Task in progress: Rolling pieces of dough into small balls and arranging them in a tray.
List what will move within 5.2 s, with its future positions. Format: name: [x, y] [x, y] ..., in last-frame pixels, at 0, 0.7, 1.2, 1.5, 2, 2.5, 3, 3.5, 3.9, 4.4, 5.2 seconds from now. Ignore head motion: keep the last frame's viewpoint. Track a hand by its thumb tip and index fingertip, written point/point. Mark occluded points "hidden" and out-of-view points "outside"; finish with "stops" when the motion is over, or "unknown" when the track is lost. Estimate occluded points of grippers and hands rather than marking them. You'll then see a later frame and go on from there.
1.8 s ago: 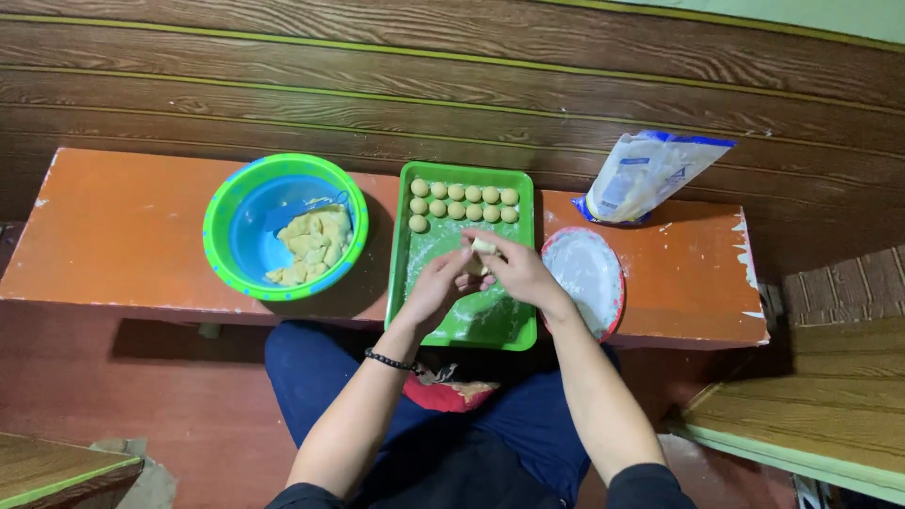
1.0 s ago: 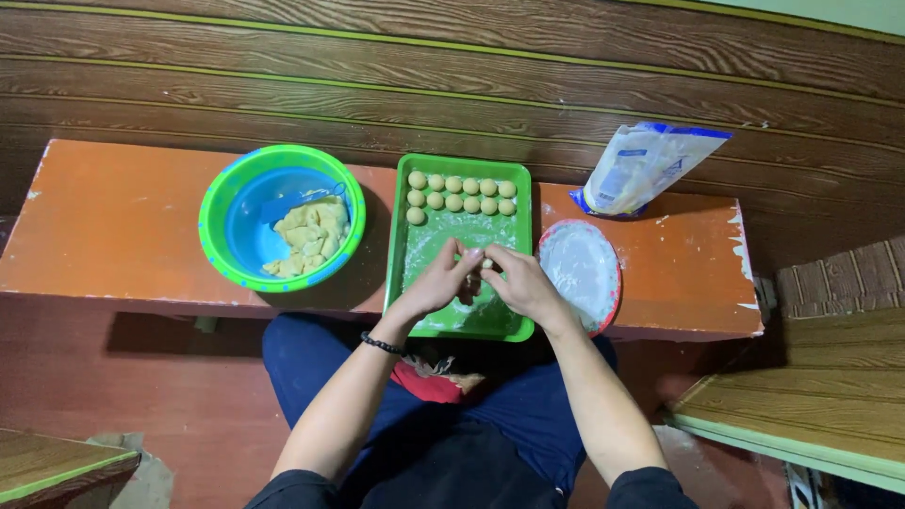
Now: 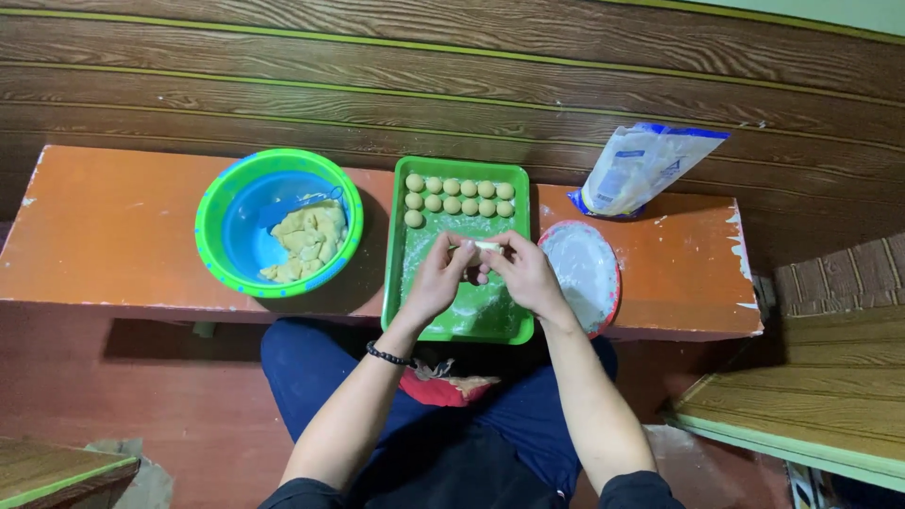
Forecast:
small piece of pale dough: [486, 246] [479, 252] [481, 252] [468, 253] [483, 249] [463, 253] [473, 258] [464, 257] [461, 268] [472, 265] [462, 265]
left hand: [474, 247]/[474, 246] [479, 255]/[483, 255] [483, 257]/[488, 263] [480, 253]/[484, 258] [485, 259]/[491, 256] [476, 251]/[475, 247] [468, 262]/[473, 247] [464, 297]/[463, 265] [473, 312]/[464, 279] [463, 309]/[467, 295] [462, 308]/[465, 280]
right hand: [476, 257]/[475, 245] [486, 242]/[473, 235] [486, 242]/[477, 230] [484, 281]/[472, 224] [484, 252]/[473, 236] [480, 281]/[469, 235] [476, 267]/[481, 248] [468, 267]/[457, 252] [488, 289]/[463, 264] [480, 294]/[456, 270] [469, 270]/[465, 248]

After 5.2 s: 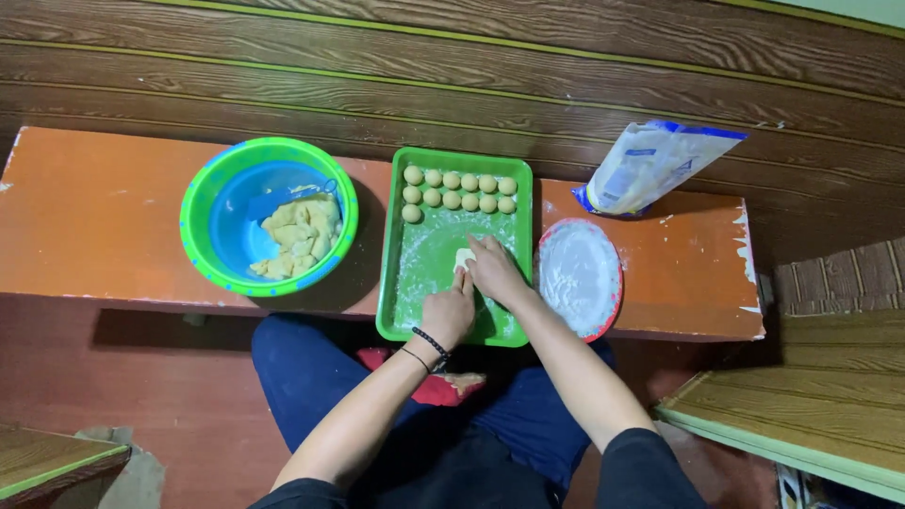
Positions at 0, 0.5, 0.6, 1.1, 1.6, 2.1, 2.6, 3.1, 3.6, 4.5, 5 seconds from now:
left hand: [462, 303]/[465, 274] [464, 303]/[469, 273] [464, 302]/[469, 273] [464, 310]/[471, 277] [450, 307]/[463, 272] [461, 297]/[463, 263] [470, 292]/[465, 263] [464, 297]/[466, 266] [467, 301]/[466, 268] [455, 308]/[464, 275] [447, 281]/[447, 273]
right hand: [469, 263]/[466, 240] [466, 260]/[468, 252] [465, 258]/[467, 251] [487, 291]/[464, 264] [481, 269]/[480, 249] [467, 265]/[465, 255] [467, 250]/[465, 241] [478, 263]/[462, 245] [484, 258]/[461, 241] [486, 290]/[461, 258] [473, 267]/[464, 248]

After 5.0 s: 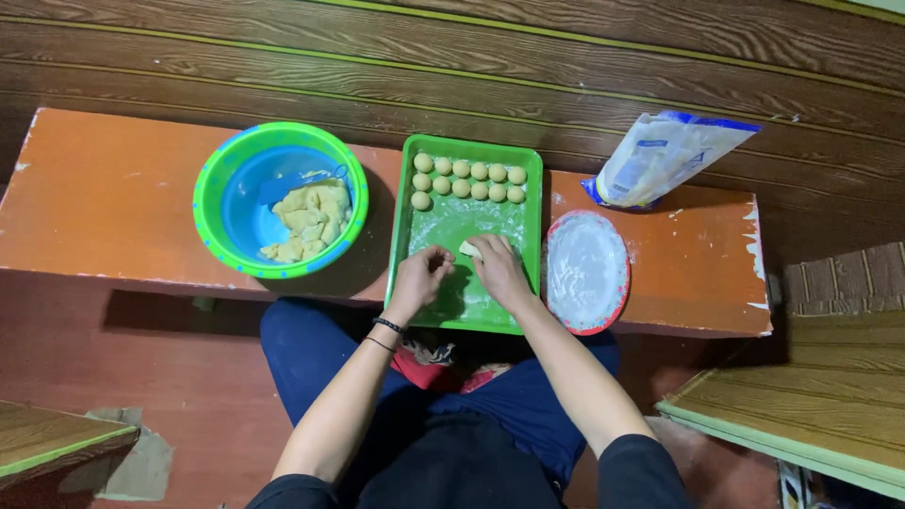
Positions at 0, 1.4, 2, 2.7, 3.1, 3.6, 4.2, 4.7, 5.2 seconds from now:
small piece of pale dough: [470, 249] [471, 249] [467, 253] [479, 249] [474, 238] [478, 237] [453, 228] [492, 271] hidden
left hand: [449, 271]/[450, 262] [471, 283]/[470, 260] [467, 295]/[467, 270] [467, 255]/[468, 242] [462, 249]/[461, 254] [467, 235]/[466, 233] [443, 191]/[450, 213] [465, 230]/[499, 216] [452, 216]/[475, 215]
right hand: [475, 257]/[467, 238] [474, 239]/[472, 241] [480, 270]/[470, 251] [479, 253]/[476, 242] [480, 250]/[481, 248] [486, 235]/[486, 235] [506, 256]/[498, 236] [483, 271]/[478, 232] [458, 288]/[454, 248]

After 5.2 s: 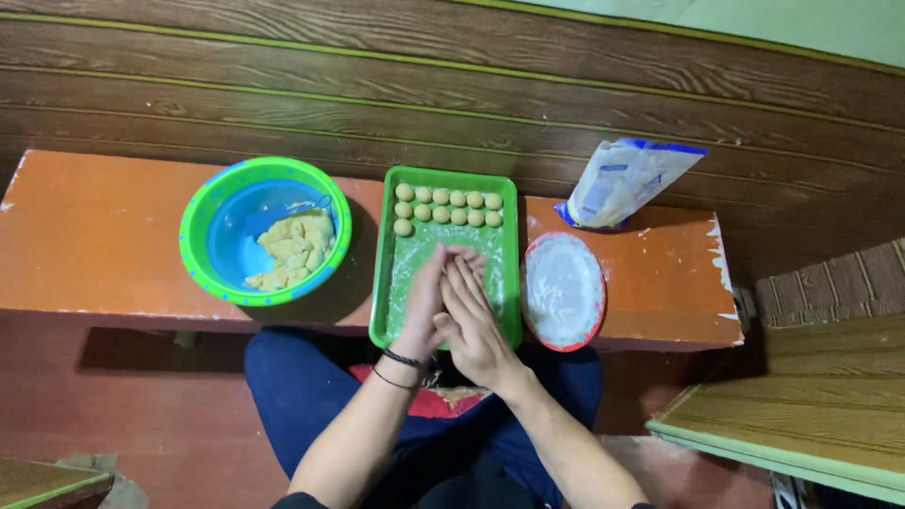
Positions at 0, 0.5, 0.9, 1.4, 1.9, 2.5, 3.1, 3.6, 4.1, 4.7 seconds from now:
left hand: [438, 249]/[460, 248] [454, 261]/[464, 241] [422, 272]/[484, 261] [463, 278]/[489, 271] [473, 290]/[480, 271] [463, 288]/[476, 273] [424, 268]/[474, 259] [444, 271]/[472, 272] [435, 248]/[456, 242] [437, 247]/[471, 253]
right hand: [444, 315]/[441, 278] [450, 277]/[454, 232] [427, 308]/[442, 230] [454, 276]/[467, 224] [459, 268]/[476, 215] [439, 300]/[454, 228] [408, 319]/[425, 256] [426, 282]/[442, 225] [443, 264]/[452, 220] [451, 287]/[457, 252]

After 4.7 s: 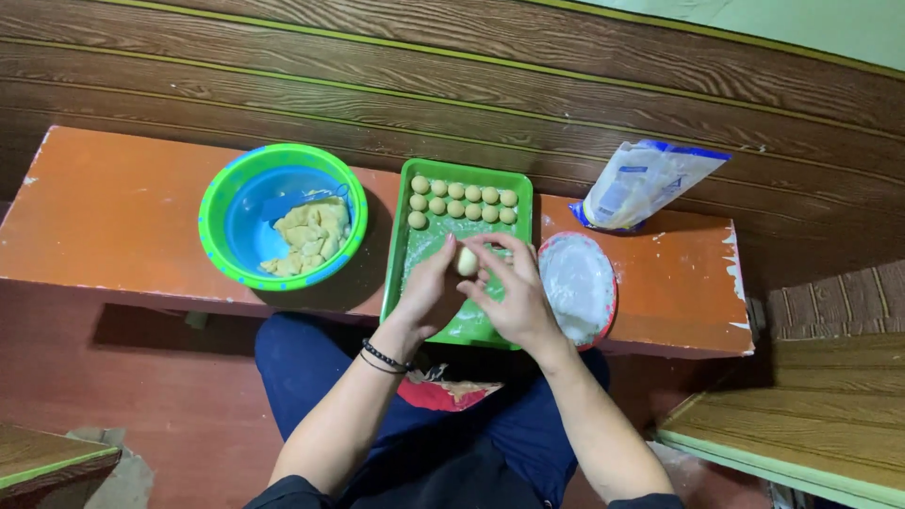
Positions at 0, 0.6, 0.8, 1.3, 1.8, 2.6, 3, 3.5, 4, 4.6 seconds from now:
small piece of pale dough: [467, 262] [487, 269] [485, 271] [483, 269] [478, 270] [478, 273] [457, 288] hidden hidden hidden
left hand: [448, 235]/[482, 243] [471, 252]/[495, 255] [470, 257]/[487, 262] [485, 280]/[484, 248] [469, 264]/[480, 246] [472, 259]/[488, 249] [454, 244]/[472, 253] [440, 264]/[454, 238] [422, 261]/[460, 254] [432, 246]/[458, 244]
right hand: [462, 276]/[469, 241] [472, 280]/[480, 244] [468, 285]/[480, 248] [488, 276]/[496, 260] [494, 280]/[495, 257] [508, 279]/[507, 255] [493, 281]/[494, 249] [419, 293]/[422, 240] [420, 287]/[423, 226] [403, 312]/[418, 249]

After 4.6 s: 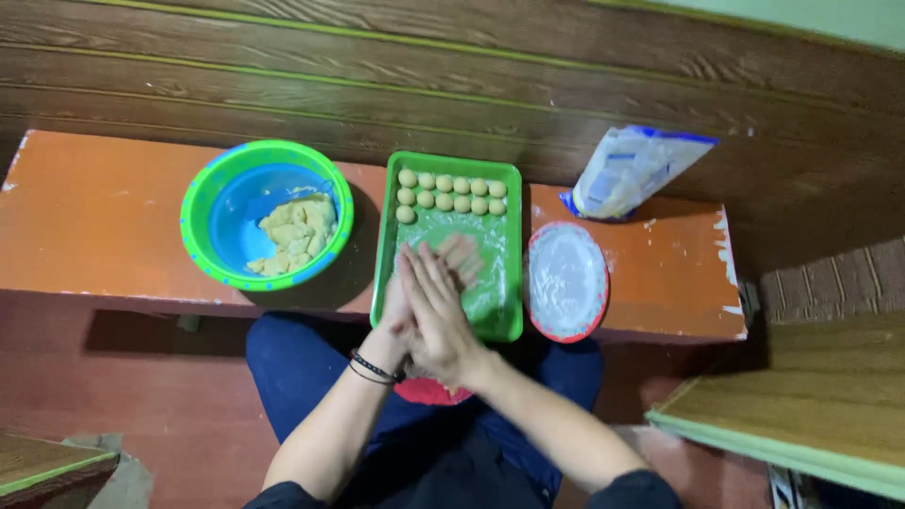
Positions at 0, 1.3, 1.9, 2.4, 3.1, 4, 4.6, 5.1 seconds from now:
left hand: [424, 245]/[450, 243] [475, 299]/[493, 288] [445, 269]/[468, 261] [440, 243]/[464, 253] [463, 279]/[493, 267] [436, 262]/[465, 250] [427, 282]/[451, 265] [458, 247]/[473, 231]
right hand: [396, 313]/[410, 249] [467, 285]/[467, 235] [440, 253]/[443, 218] [437, 271]/[437, 222] [462, 291]/[460, 256] [441, 285]/[436, 240] [430, 272]/[443, 226] [452, 299]/[467, 253]

